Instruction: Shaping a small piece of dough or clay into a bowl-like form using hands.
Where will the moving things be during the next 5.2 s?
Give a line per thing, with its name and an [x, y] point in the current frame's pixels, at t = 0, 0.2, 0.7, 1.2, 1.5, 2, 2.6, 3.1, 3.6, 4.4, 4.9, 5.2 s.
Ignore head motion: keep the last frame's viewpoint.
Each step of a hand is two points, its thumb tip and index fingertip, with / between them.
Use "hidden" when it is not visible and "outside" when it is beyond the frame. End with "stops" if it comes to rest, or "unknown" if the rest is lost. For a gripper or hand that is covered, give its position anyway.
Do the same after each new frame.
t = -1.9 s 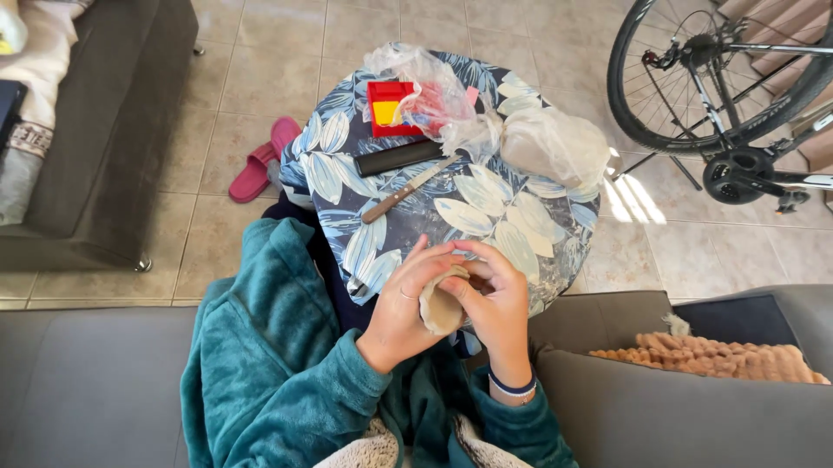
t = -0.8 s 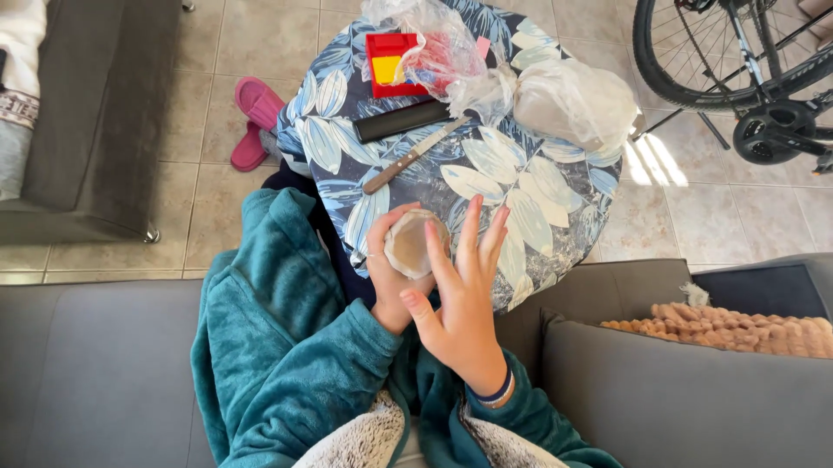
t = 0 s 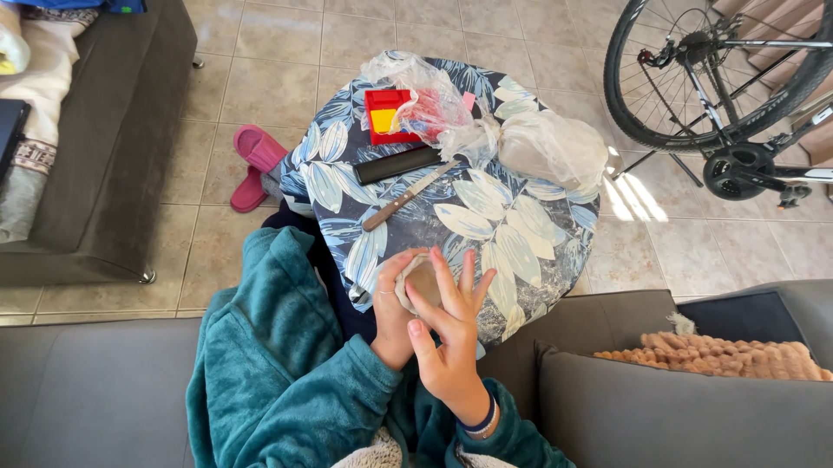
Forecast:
small beige clay bowl: [419, 282] [417, 281] [415, 283] [422, 290] [405, 285] [408, 284] [404, 280] [401, 278] [400, 281] [417, 289] [415, 293] [429, 316]
left hand: [442, 289]/[408, 258] [443, 286]/[406, 252] [442, 306]/[419, 253] [453, 308]/[431, 263] [428, 288]/[379, 266] [423, 287]/[389, 265] [429, 286]/[392, 252] [432, 290]/[404, 249] [417, 282]/[384, 256] [443, 309]/[416, 258] [443, 292]/[406, 258] [445, 313]/[428, 289]
right hand: [411, 320]/[406, 284] [418, 316]/[405, 288] [432, 310]/[409, 302] [455, 299]/[429, 285] [416, 317]/[408, 279] [409, 315]/[408, 269] [418, 304]/[393, 289] [460, 288]/[430, 298] [404, 309]/[405, 260] [437, 316]/[406, 301] [452, 287]/[436, 259] [429, 304]/[442, 294]

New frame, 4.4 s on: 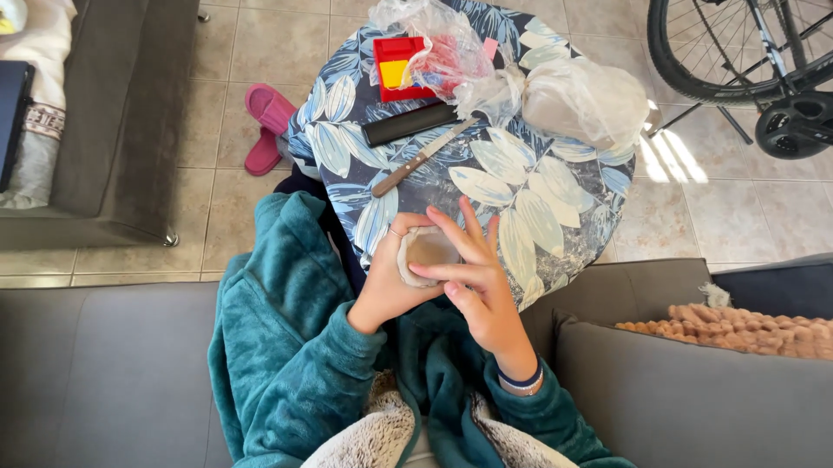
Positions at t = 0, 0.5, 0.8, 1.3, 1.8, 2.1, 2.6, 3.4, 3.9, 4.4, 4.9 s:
small beige clay bowl: [428, 256] [426, 260] [440, 284] [441, 286] [441, 285] [434, 266] [451, 253] [413, 263] [469, 244] [483, 234] [472, 233]
left hand: [455, 276]/[427, 223] [456, 259]/[416, 224] [458, 281]/[438, 257] [461, 289]/[447, 252] [463, 292]/[449, 254] [466, 290]/[439, 239] [477, 343]/[433, 243] [379, 224]/[412, 228] [454, 198]/[474, 219] [469, 196]/[487, 212] [446, 192]/[473, 203]
right hand: [448, 285]/[416, 269] [464, 254]/[448, 225] [440, 272]/[455, 261] [447, 270]/[453, 278] [450, 274]/[456, 279] [459, 274]/[461, 282] [468, 250]/[464, 255] [421, 254]/[441, 242] [476, 238]/[493, 231] [493, 230]/[511, 225] [480, 229]/[510, 233]

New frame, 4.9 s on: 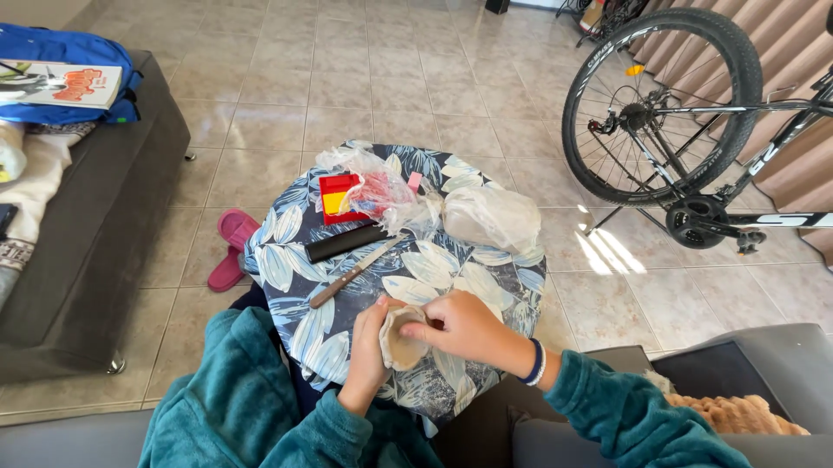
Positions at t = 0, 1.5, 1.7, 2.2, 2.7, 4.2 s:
small beige clay bowl: [404, 337] [386, 340] [394, 345] [401, 351] [399, 351] [382, 340]
left hand: [380, 299]/[407, 307] [356, 309]/[392, 312] [363, 308]/[396, 313] [378, 311]/[405, 322] [372, 316]/[400, 322] [353, 306]/[385, 312]
right hand: [406, 333]/[437, 334] [391, 339]/[410, 327] [389, 339]/[409, 321] [399, 344]/[411, 331] [397, 343]/[411, 331] [386, 336]/[408, 340]

